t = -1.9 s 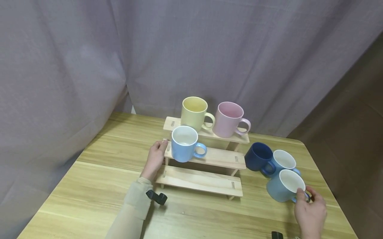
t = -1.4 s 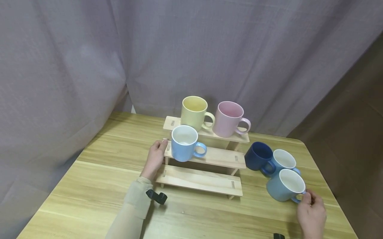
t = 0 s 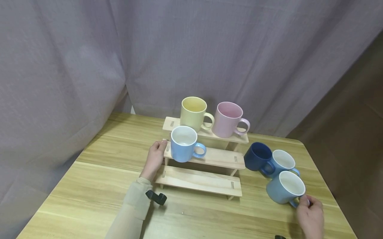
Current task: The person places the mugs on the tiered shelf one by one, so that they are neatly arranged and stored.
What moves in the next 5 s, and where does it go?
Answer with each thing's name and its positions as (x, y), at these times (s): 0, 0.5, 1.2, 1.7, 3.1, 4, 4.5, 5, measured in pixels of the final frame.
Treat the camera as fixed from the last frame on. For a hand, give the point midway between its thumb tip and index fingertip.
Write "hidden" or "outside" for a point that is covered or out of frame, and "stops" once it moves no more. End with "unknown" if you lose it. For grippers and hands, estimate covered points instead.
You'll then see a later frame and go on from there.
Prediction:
light blue mug with white inside: (285, 187) (285, 187) (285, 188) (285, 188) (285, 189) (273, 169) (248, 156) (229, 151)
right hand: (312, 196) (312, 196) (311, 196) (310, 197) (310, 200) (298, 178) (271, 163) (251, 155)

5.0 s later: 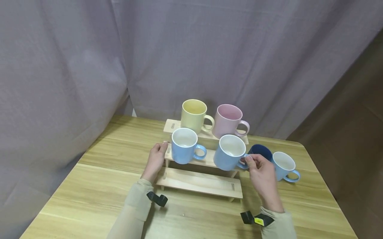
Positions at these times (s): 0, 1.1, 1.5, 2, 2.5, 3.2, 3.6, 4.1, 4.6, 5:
right hand: (251, 156) (248, 154) (262, 157) (276, 164) (284, 167) (289, 168) (288, 169) (287, 169) (282, 170) (278, 169)

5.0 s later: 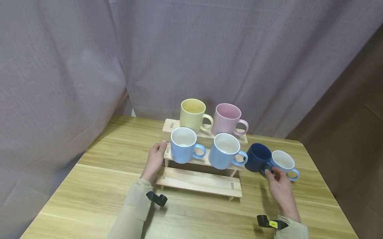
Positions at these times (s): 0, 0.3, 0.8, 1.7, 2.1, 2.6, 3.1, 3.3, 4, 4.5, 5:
dark blue mug: (258, 157) (257, 157) (257, 158) (258, 161) (257, 164) (259, 168) (266, 171) (268, 173) (269, 177) (266, 179) (249, 183)
right hand: (277, 168) (276, 169) (271, 168) (268, 170) (270, 173) (275, 177) (284, 182) (287, 184) (293, 189) (293, 191) (275, 192)

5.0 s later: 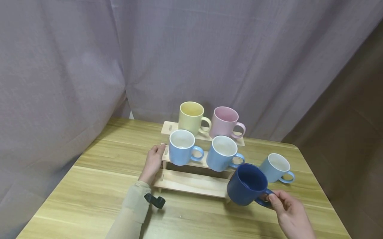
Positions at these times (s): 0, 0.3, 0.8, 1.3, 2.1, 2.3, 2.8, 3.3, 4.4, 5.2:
dark blue mug: (247, 185) (228, 184) (198, 179) (190, 178) stops
right hand: (271, 193) (252, 191) (220, 185) (212, 185) (209, 183) (209, 183) (214, 181) (236, 175) (284, 174) (300, 174)

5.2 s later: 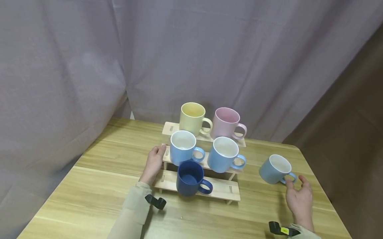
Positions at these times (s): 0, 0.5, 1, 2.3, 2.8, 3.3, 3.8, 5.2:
light blue mug with white inside: (275, 169) (275, 169) (275, 169) (274, 171) (276, 174) (275, 178) (261, 179) (228, 184)
right hand: (302, 176) (298, 174) (298, 175) (291, 180) (292, 184) (293, 188) (281, 191) (249, 190)

